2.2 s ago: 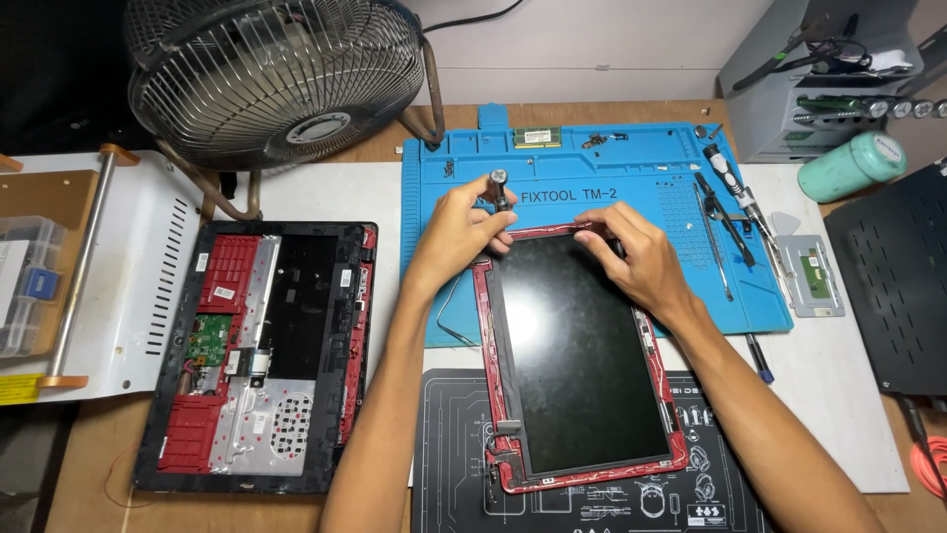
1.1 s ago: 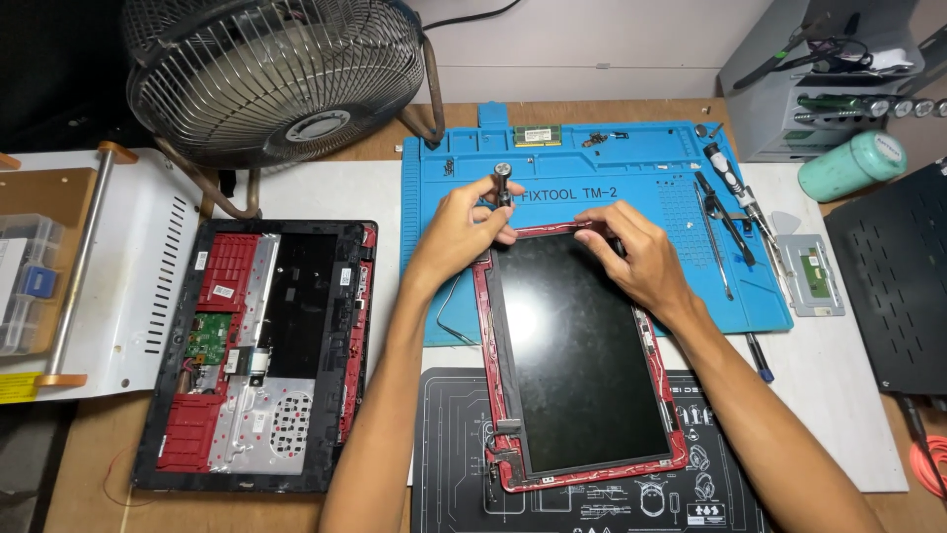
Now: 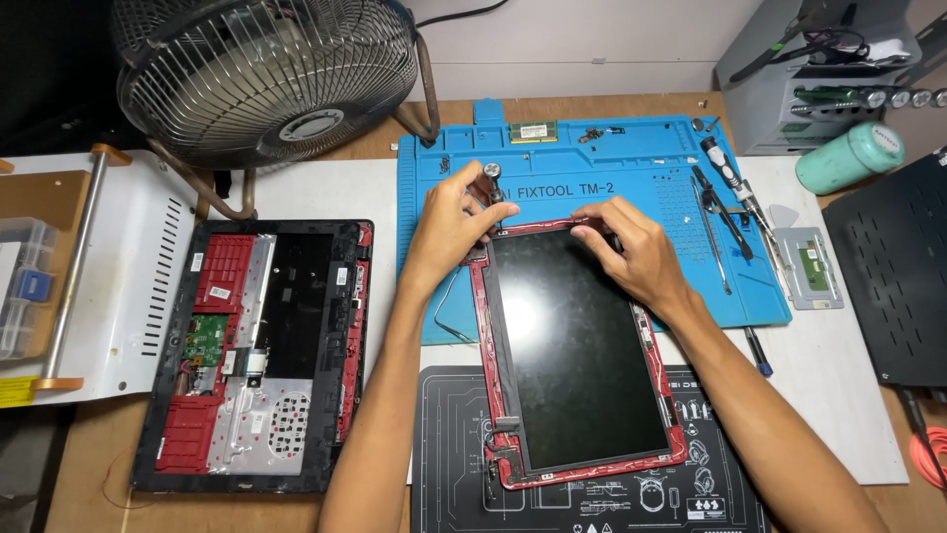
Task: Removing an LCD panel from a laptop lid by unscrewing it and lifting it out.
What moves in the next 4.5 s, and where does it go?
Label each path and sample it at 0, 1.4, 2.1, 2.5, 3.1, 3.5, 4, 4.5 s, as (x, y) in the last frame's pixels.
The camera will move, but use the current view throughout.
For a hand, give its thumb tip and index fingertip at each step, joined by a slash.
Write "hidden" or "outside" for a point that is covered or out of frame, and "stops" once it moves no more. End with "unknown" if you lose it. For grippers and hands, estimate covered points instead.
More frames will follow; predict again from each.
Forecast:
black precision screwdriver with silver cap: (494, 190) (500, 190) (497, 182) (523, 192) (499, 187) (501, 186) (505, 188) (572, 210)
left hand: (511, 211)/(493, 202) (508, 210)/(516, 192) (514, 201)/(501, 189) (547, 202)/(537, 183) (522, 194)/(512, 178) (523, 195)/(511, 178) (528, 197)/(518, 176) (584, 217)/(593, 194)
right hand: (574, 227)/(572, 216) (575, 227)/(573, 216) (573, 227)/(572, 216) (573, 231)/(572, 218) (692, 168)/(697, 170) (689, 172)/(687, 170) (683, 171)/(661, 163) (586, 223)/(594, 193)

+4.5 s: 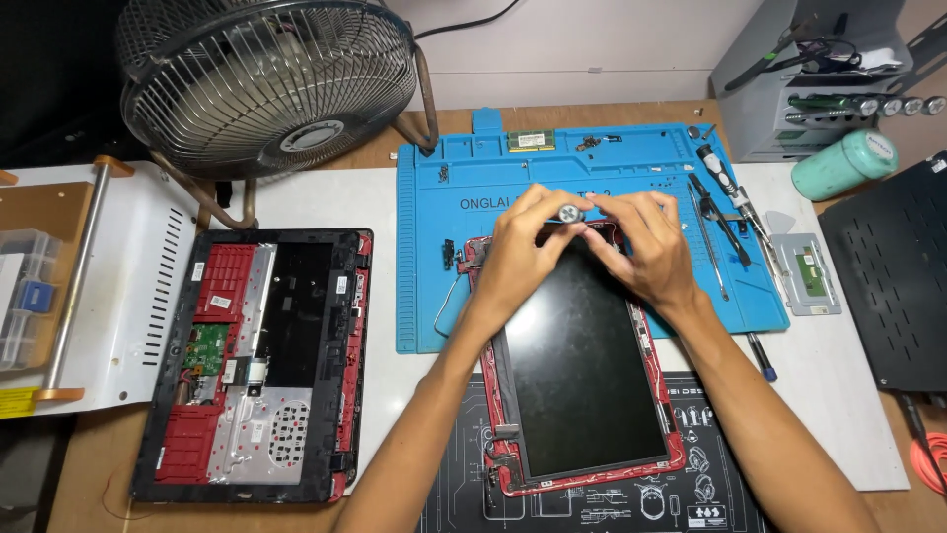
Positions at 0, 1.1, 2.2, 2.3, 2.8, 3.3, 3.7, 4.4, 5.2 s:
black precision screwdriver with silver cap: (570, 218) (637, 233) (658, 226) (657, 225) (647, 220) (651, 232) (663, 242) (656, 244) (651, 244)
LCD panel: (576, 357) (570, 352) (554, 313) (550, 307) (543, 292) (536, 282) stops
red laptop lid: (577, 360) (571, 355) (555, 316) (551, 310) (544, 295) (538, 286) stops
left hand: (582, 225)/(590, 202) (459, 232)/(461, 216) (468, 196)/(463, 205) (459, 190)/(455, 198) (455, 195)/(447, 185) (440, 189)/(425, 175) (446, 189)/(413, 173) (466, 191)/(450, 166) (509, 218)/(511, 198)
right hand: (584, 230)/(592, 201) (605, 204)/(601, 202) (629, 193)/(619, 193) (628, 192)/(619, 193) (618, 194)/(625, 192) (619, 197)/(633, 210) (651, 200)/(618, 211) (652, 203)/(615, 208) (636, 203)/(612, 197)

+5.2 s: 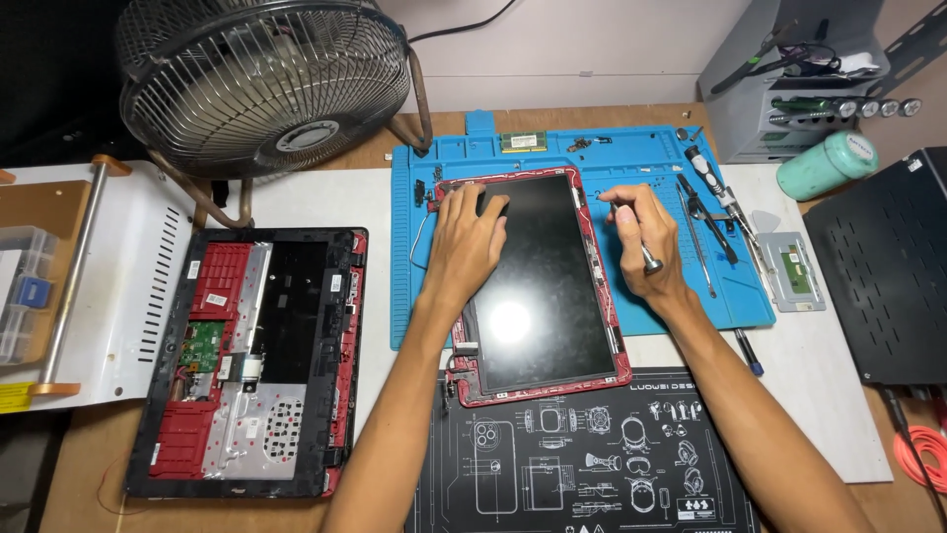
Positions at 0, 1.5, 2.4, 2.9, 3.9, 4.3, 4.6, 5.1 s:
black precision screwdriver with silver cap: (641, 246) (626, 233) (662, 234) (647, 206) (640, 209) (641, 196) stops
right hand: (626, 205)/(603, 200) (593, 213)/(599, 201) (693, 199)/(635, 228) (616, 200)/(627, 177) (622, 195)/(608, 175) (623, 196)/(600, 176) (626, 206)/(599, 190) (635, 212)/(604, 202)

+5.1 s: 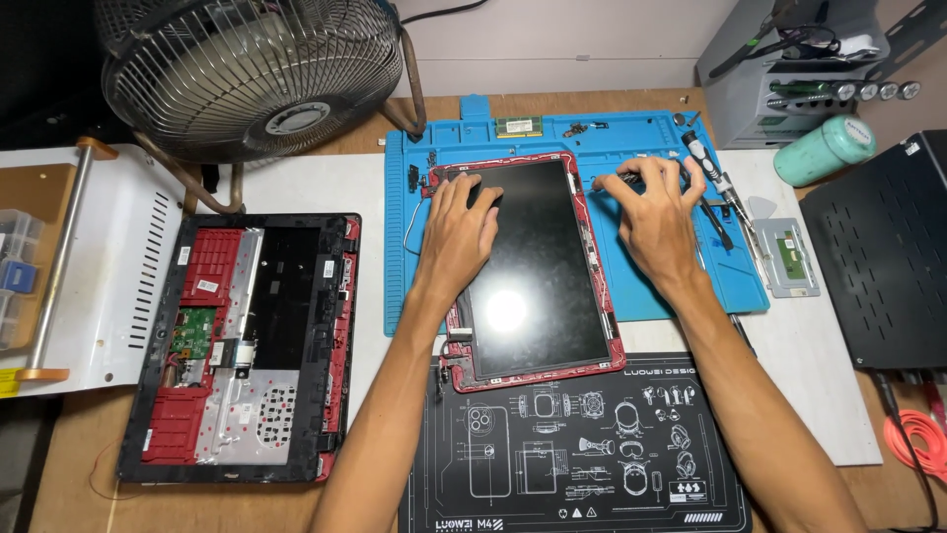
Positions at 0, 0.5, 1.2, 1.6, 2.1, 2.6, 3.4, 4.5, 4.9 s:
black precision screwdriver with silver cap: (630, 181) (621, 184) (622, 184) (621, 186) (630, 178) (622, 179) (615, 196) (603, 254) (603, 254)
LCD panel: (527, 268) (527, 268) (527, 268) (526, 268) (531, 262) (531, 260) (509, 253) (426, 254) (421, 253)
left hand: (495, 211)/(500, 194) (495, 212)/(500, 194) (494, 212)/(499, 194) (496, 211)/(499, 193) (516, 209)/(508, 182) (607, 262)/(597, 237) (581, 196)/(540, 212) (422, 152)/(397, 92) (414, 160)/(370, 84)
right hand: (631, 197)/(600, 187) (619, 197)/(594, 198) (621, 200)/(593, 197) (621, 201)/(591, 197) (623, 189)/(593, 181) (615, 191)/(586, 183) (603, 194)/(606, 160) (582, 205)/(613, 233) (592, 195)/(591, 225)

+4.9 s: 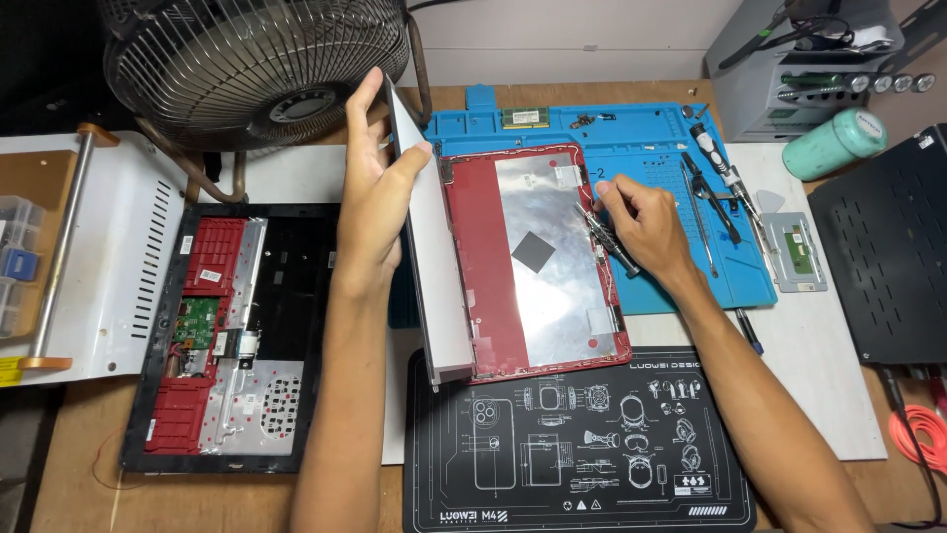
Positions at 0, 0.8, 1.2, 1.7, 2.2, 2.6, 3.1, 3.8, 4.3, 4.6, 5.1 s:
left hand: (423, 148)/(379, 69) (404, 180)/(371, 83) (404, 182)/(373, 85) (406, 186)/(371, 74) (414, 190)/(377, 71) (423, 191)/(387, 72) (411, 191)/(371, 69) (415, 192)/(377, 67) (415, 194)/(378, 68) (414, 196)/(380, 67) (405, 194)/(367, 58)
right hand: (600, 187)/(599, 217) (469, 226)/(458, 232) (456, 226)/(453, 213) (452, 232)/(452, 211) (455, 232)/(449, 223) (461, 236)/(453, 224) (450, 228)/(451, 226) (460, 227)/(459, 226) (458, 229)/(458, 229) (458, 228)/(459, 230) (462, 220)/(458, 221)

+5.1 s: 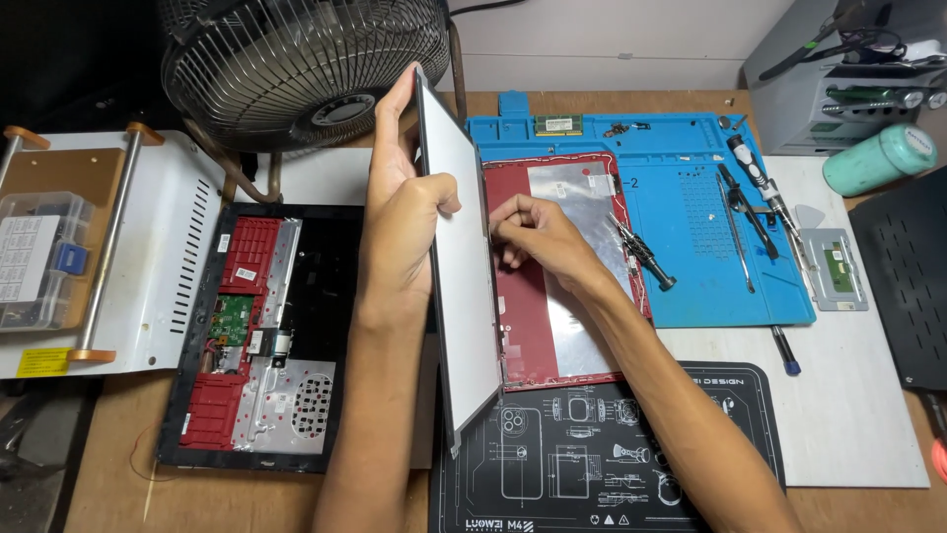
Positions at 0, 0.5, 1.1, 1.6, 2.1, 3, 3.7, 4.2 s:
LCD panel: (460, 264) (451, 252) (501, 254) (543, 284) (326, 324) (292, 329) (276, 333) (276, 328)
left hand: (452, 202)/(419, 65) (431, 190)/(374, 49) (417, 143)/(417, 138) (498, 345)/(445, 291) (265, 344)/(231, 305) (240, 317)/(220, 279) (357, 271)/(363, 240) (480, 217)/(483, 197)
right hand: (496, 227)/(492, 227) (491, 195)/(491, 212) (549, 187)/(525, 172) (548, 193)/(536, 190) (411, 294)/(395, 270) (368, 366)/(344, 299) (437, 304)/(414, 281) (634, 220)/(635, 205)

